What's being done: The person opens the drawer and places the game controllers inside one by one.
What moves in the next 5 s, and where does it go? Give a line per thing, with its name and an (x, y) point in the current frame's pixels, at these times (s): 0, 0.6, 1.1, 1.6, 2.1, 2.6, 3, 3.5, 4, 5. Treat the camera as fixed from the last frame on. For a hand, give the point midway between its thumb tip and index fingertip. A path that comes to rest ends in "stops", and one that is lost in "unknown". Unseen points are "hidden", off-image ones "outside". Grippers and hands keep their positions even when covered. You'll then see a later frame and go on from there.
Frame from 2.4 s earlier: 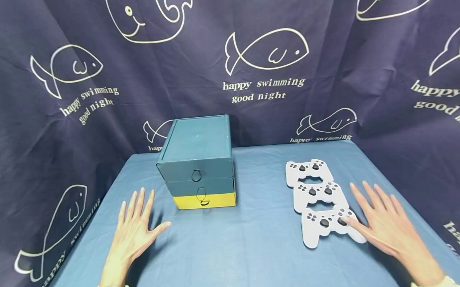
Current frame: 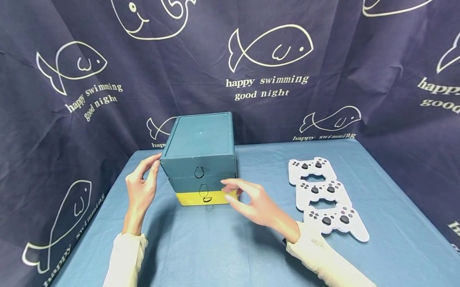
teal plastic drawer: (198, 167) (198, 167) (198, 166) (198, 166) (198, 169) (197, 171) (196, 174) (196, 177) (196, 179) (195, 184)
right hand: (229, 191) (209, 177) (199, 176) (198, 177) (197, 180) (195, 186) (196, 190) (195, 196) (194, 202) (193, 214)

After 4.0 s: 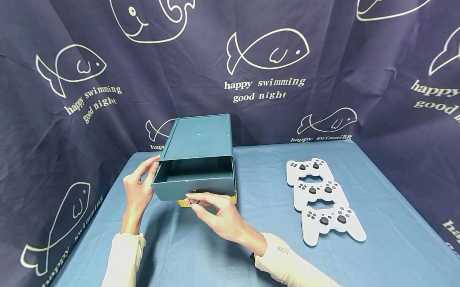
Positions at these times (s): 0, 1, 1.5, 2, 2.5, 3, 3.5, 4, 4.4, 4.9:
teal plastic drawer: (195, 180) (194, 185) (194, 188) (194, 191) stops
right hand: (193, 203) (192, 215) (193, 222) (191, 229) (189, 233) (190, 234) (208, 241) (238, 233) (269, 213) (295, 190)

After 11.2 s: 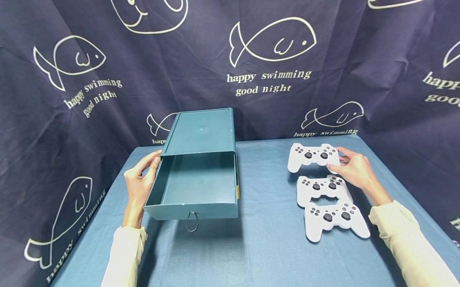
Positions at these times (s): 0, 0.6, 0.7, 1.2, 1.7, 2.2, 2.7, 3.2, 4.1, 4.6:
white game controller: (315, 155) (306, 156) (305, 156) (296, 156) (283, 156) (264, 157) (245, 160) (228, 163) (209, 164) (205, 165)
right hand: (336, 156) (329, 157) (328, 158) (320, 158) (308, 157) (290, 157) (271, 159) (255, 162) (237, 165) (234, 165)

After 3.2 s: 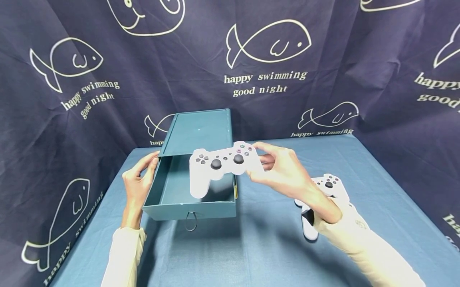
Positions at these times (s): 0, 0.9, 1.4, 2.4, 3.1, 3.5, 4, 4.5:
white game controller: (226, 163) (207, 164) (203, 165) (200, 173) (196, 174) (196, 175) (195, 178) (195, 186)
right hand: (253, 162) (234, 164) (231, 164) (223, 171) (218, 173) (218, 175) (221, 179) (216, 176)

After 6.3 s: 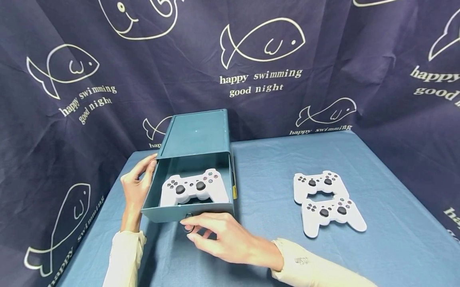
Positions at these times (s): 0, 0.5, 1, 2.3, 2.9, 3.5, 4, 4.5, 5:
teal plastic drawer: (190, 189) (190, 189) (190, 188) (191, 183) (192, 180) (193, 174) (193, 171) (194, 168) (194, 165)
right hand: (189, 233) (188, 231) (190, 227) (190, 211) (190, 202) (192, 191) (193, 186) (194, 183) (194, 179)

